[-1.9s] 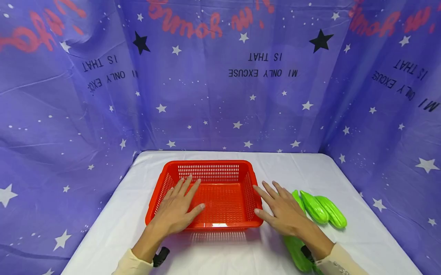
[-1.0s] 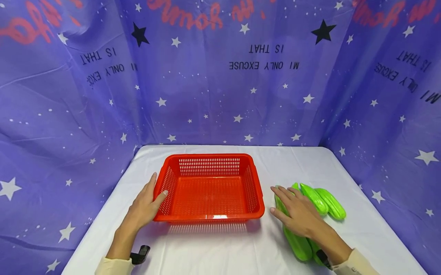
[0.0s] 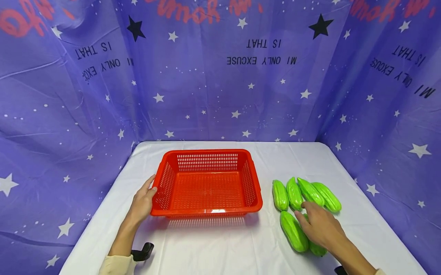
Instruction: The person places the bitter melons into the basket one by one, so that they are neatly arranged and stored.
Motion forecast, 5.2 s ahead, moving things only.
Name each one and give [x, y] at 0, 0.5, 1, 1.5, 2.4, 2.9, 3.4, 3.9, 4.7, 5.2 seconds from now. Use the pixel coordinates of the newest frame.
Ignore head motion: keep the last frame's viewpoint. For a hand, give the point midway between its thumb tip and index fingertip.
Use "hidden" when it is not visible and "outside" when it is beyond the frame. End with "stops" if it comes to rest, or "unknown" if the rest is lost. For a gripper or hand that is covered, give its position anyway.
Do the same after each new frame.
green bitter melon: [315, 241] [315, 241] [315, 234] [317, 232] [318, 232] [312, 213] [271, 183] [223, 172] [190, 177] [185, 181]
right hand: [298, 211] [309, 220] [314, 224] [316, 225] [318, 226] [312, 206] [269, 174] [218, 165] [187, 175] [182, 177]

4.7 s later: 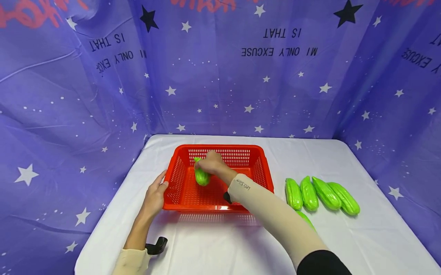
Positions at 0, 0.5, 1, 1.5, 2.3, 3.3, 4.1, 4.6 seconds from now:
green bitter melon: [201, 173] [197, 176] [192, 178] stops
right hand: [198, 170] [193, 171] [188, 174] [185, 175] [187, 172] [214, 157] [250, 159] [282, 173]

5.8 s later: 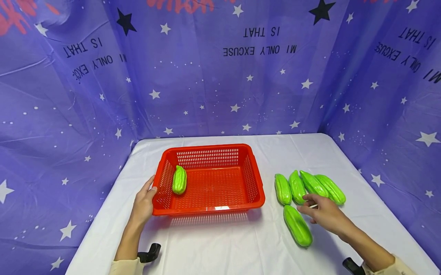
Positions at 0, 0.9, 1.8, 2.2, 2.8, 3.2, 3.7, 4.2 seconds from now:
green bitter melon: [298, 226] [298, 226] [296, 225] [297, 225] [298, 220] [299, 221] [296, 211] [289, 196]
right hand: [299, 204] [296, 214] [292, 221] [293, 221] [294, 216] [294, 215] [291, 206] [285, 193]

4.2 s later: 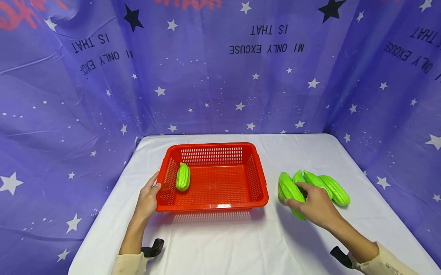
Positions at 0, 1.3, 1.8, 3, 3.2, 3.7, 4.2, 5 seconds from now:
green bitter melon: [294, 196] [237, 181] [223, 180] [204, 170] [203, 169] [200, 168] [199, 170] [194, 175]
right hand: [289, 192] [231, 178] [217, 179] [199, 174] [198, 172] [196, 170] [195, 171] [191, 175]

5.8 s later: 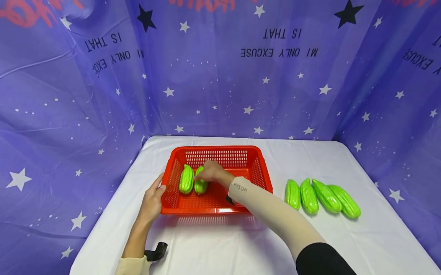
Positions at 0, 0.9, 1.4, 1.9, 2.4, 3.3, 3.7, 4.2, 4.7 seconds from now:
right hand: [198, 179] [221, 162] [256, 155] [288, 166] [291, 178] [289, 186] [288, 191] stops

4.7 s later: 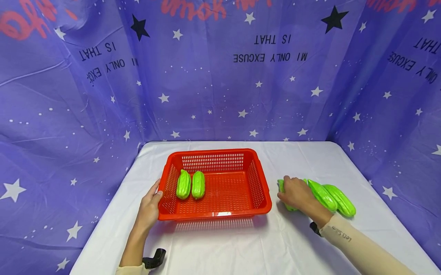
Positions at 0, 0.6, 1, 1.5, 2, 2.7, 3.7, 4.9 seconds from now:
green bitter melon: [287, 195] [284, 178] [275, 171] [262, 167] [251, 168] [237, 172] [223, 179] [210, 183]
right hand: [284, 192] [280, 176] [273, 168] [258, 163] [245, 164] [230, 172] [219, 179] [206, 181]

